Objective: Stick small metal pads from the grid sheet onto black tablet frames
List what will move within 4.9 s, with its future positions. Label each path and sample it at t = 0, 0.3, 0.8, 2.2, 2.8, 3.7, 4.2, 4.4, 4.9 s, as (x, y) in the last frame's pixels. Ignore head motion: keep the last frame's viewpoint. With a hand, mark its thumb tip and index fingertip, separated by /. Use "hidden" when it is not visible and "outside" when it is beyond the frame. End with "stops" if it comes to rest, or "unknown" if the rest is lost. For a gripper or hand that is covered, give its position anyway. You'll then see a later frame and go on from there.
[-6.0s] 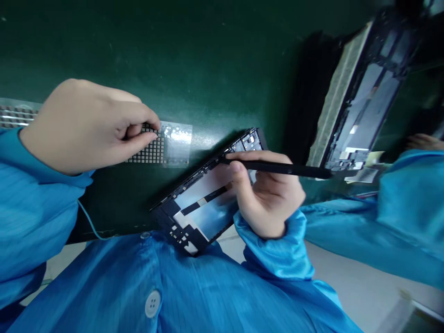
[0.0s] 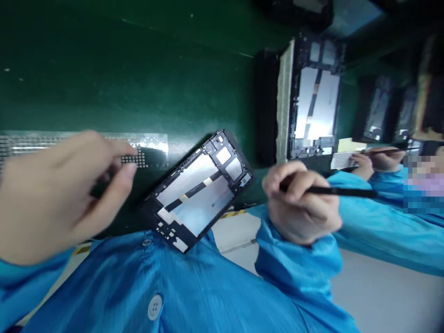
black tweezers: (326, 191) (239, 257) hidden (310, 206) (161, 126) (179, 185) (168, 130) (166, 129) (183, 142)
black tablet frame: (198, 191) (217, 202) outside outside outside hidden hidden hidden hidden
black tablet frame with foam backing: hidden outside outside hidden (179, 185) stops
right hand: (274, 186)/(272, 200) (218, 239)/(228, 218) outside (321, 205)/(282, 199) (146, 145)/(143, 139) (162, 190)/(156, 184) (151, 154)/(146, 147) (145, 148)/(144, 143) (160, 158)/(157, 155)

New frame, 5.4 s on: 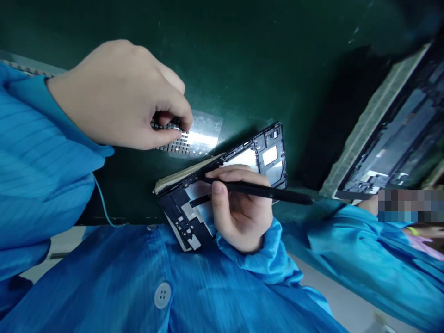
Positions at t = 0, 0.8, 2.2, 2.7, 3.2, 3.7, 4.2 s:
black tweezers: (257, 190) (239, 127) (237, 138) (325, 149) (335, 144) (235, 139) (351, 201)
black tablet frame with foam backing: (222, 187) (222, 187) (222, 187) (222, 187) (222, 187) (222, 187) (243, 188)
left hand: (190, 120)/(175, 127) (191, 124)/(178, 128) (200, 118)/(176, 128) (194, 120)/(174, 123) (195, 122)/(177, 125) (203, 119)/(173, 129) (215, 207)/(202, 166)
right hand: (216, 185)/(219, 181) (205, 140)/(202, 138) (197, 148)/(194, 143) (280, 142)/(279, 143) (252, 148)/(255, 138) (196, 151)/(192, 148) (312, 197)/(316, 191)

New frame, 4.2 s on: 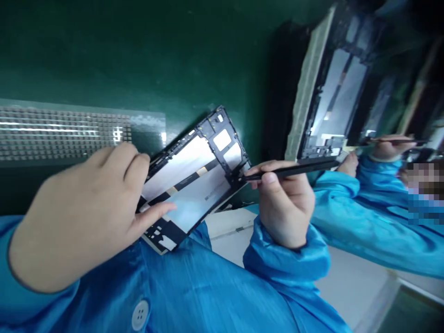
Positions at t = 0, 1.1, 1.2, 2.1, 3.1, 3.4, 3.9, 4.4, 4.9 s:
black tweezers: (291, 170) (226, 250) (259, 250) hidden (152, 86) (150, 83) (167, 78) (195, 197) (150, 90)
black tablet frame with foam backing: (191, 180) (210, 200) (226, 186) outside outside outside hidden hidden hidden
left hand: (167, 205)/(159, 167) (188, 216)/(197, 175) (197, 217)/(202, 166) (3, 28)/(30, 32) (113, 127)/(119, 133) (120, 132)/(132, 134) (118, 130)/(128, 131) stops
right hand: (261, 174)/(264, 168) (209, 240)/(221, 228) (226, 219)/(238, 206) unknown

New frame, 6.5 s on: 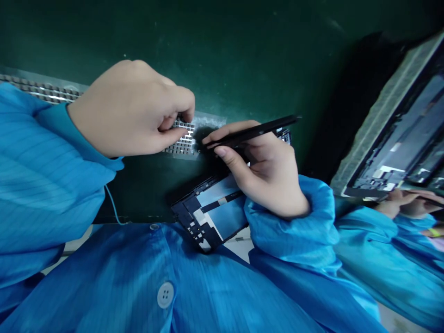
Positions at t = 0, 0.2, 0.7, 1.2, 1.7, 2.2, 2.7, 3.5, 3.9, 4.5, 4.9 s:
black tweezers: (253, 132) (250, 134) (250, 132) (271, 202) (268, 201) (269, 99) (250, 91) (318, 168) (263, 96) (245, 93) (354, 149)
right hand: (214, 150)/(206, 142) (214, 150)/(205, 143) (213, 149)/(207, 142) (231, 198)/(237, 190) (226, 195)/(231, 187) (217, 133)/(216, 125) (204, 118)/(204, 111) (271, 164)/(277, 155) (216, 127)/(212, 121) (199, 117)/(197, 116) (300, 142)/(295, 137)

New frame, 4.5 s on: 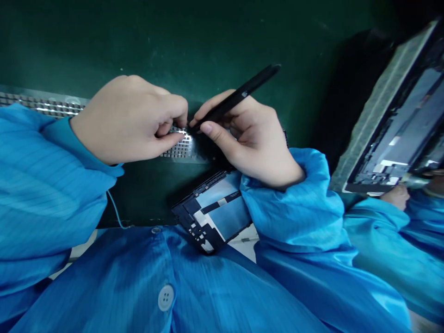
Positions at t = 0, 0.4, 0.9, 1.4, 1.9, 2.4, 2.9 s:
black tweezers: (234, 99) (344, 147) (327, 168) (236, 107) (384, 182) (347, 207) (340, 237)
black tablet frame: (221, 203) (221, 203) (221, 203) (221, 203) (221, 203) (269, 197) (278, 202)
left hand: (178, 132)/(174, 130) (185, 128)/(173, 129) (186, 128)/(171, 127) (177, 134)/(172, 128) (229, 180)/(179, 152) (229, 224)/(204, 172) (226, 212)/(218, 166)
right hand: (193, 124)/(192, 122) (292, 142)/(288, 137) (262, 161)/(265, 151) (197, 134)/(198, 125) (339, 178)/(335, 173) (316, 200)/(312, 197) (298, 225)/(293, 228)

